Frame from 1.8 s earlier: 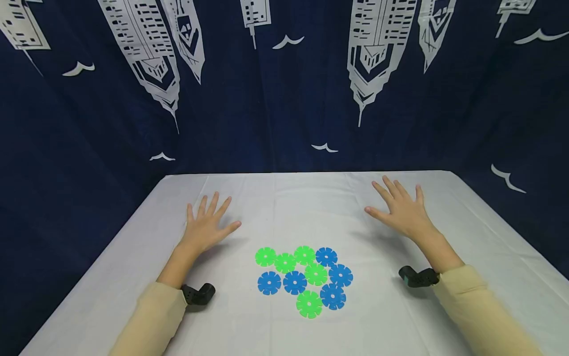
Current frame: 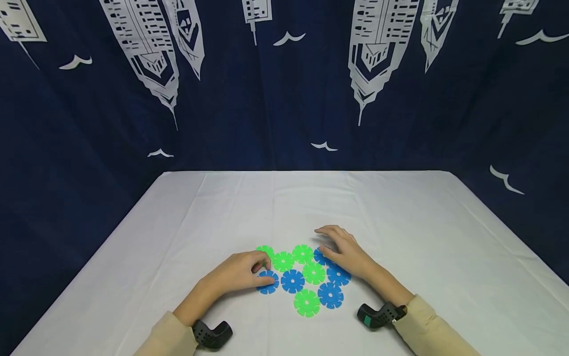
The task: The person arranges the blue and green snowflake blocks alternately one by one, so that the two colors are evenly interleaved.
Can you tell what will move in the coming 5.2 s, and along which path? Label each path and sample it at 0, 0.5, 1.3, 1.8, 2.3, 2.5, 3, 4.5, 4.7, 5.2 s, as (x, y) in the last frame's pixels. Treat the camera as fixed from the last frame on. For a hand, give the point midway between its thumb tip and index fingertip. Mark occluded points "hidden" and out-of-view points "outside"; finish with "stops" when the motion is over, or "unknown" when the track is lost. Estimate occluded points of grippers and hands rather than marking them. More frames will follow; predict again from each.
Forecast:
blue snowflake block: (268, 282) (266, 280) (264, 277) (263, 274) (262, 270) (263, 270) (262, 268) (244, 216) (244, 215) (249, 224)
left hand: (279, 277) (277, 282) (276, 278) (277, 275) (277, 273) (276, 273) (275, 272) (253, 214) (253, 212) (259, 222)
right hand: (324, 239) (319, 246) (311, 255) (309, 255) (309, 255) (309, 252) (309, 246) stops

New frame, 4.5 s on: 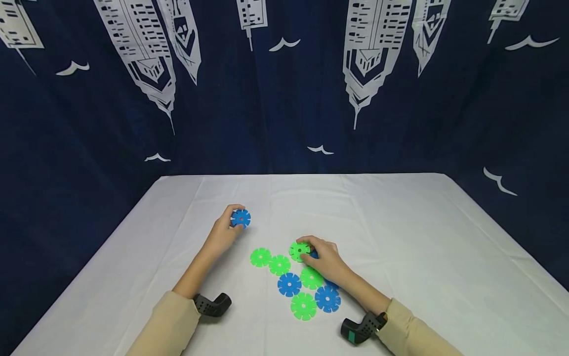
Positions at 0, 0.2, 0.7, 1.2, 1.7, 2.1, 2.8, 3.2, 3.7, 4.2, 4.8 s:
blue snowflake block: (241, 219) (241, 218) (246, 227) (246, 229) (250, 231) stops
green snowflake block: (300, 251) (300, 251) (300, 251) (300, 251) (300, 250) (302, 250) (302, 247) (302, 244) (299, 236) (288, 229) (276, 221)
left hand: (250, 217) (250, 215) (256, 225) (255, 227) stops
right hand: (304, 249) (304, 249) (304, 249) (304, 249) (304, 248) (305, 247) (306, 244) (306, 241) (303, 232) (293, 226) (280, 218)

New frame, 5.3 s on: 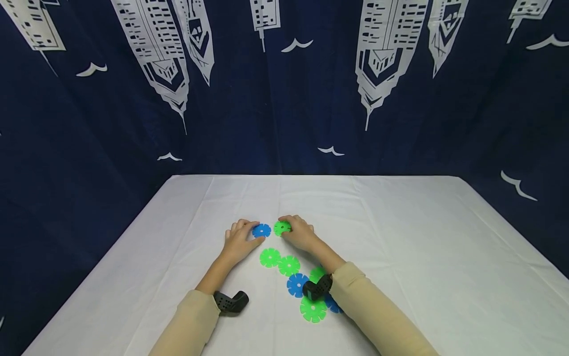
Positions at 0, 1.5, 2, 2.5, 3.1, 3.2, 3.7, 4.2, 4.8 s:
right hand: (286, 226) (285, 235) (287, 232) (297, 237) (328, 253) (332, 255) (336, 261) stops

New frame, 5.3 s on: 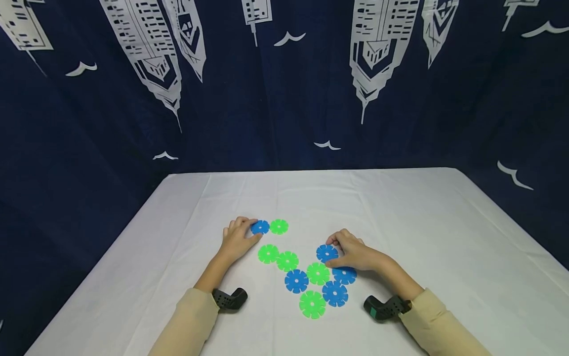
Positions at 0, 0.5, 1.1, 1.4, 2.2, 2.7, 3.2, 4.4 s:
blue snowflake block: (327, 254) (326, 251) (323, 245) (321, 246) (315, 233) (302, 222) (297, 224) (296, 225)
green snowflake block: (318, 274) (318, 274) (318, 274) (318, 274) (318, 274) (312, 265) (309, 262) (309, 262)
blue snowflake block: (335, 294) (335, 294) (335, 294) (335, 294) (335, 294) (326, 285) (320, 281) (321, 282)
right hand: (333, 255) (331, 252) (328, 244) (328, 241) (327, 229) (314, 220) (306, 225) (308, 234)

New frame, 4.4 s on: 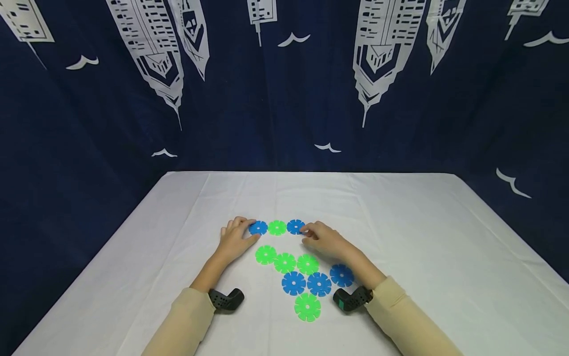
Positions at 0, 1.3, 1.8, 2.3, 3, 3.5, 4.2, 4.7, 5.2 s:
green snowflake block: (308, 264) (308, 264) (308, 262) (309, 256) (309, 248) (316, 235) (318, 224) stops
right hand: (307, 236) (311, 264) (312, 263) (313, 257) (314, 253) (320, 238) (323, 223) (322, 229) (323, 229)

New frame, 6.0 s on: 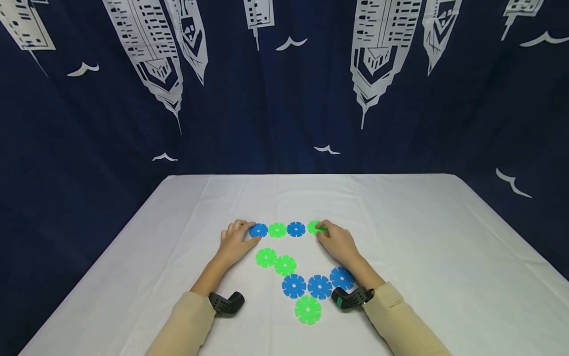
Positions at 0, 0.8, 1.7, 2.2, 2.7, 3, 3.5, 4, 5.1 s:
blue snowflake block: (294, 286) (294, 286) (294, 286) (294, 286) (294, 286) (294, 286) (293, 285) (291, 284) (313, 242)
right hand: (323, 230) (321, 230) (319, 225) (309, 238) (304, 275) (301, 284) (298, 287) (295, 284) (322, 246)

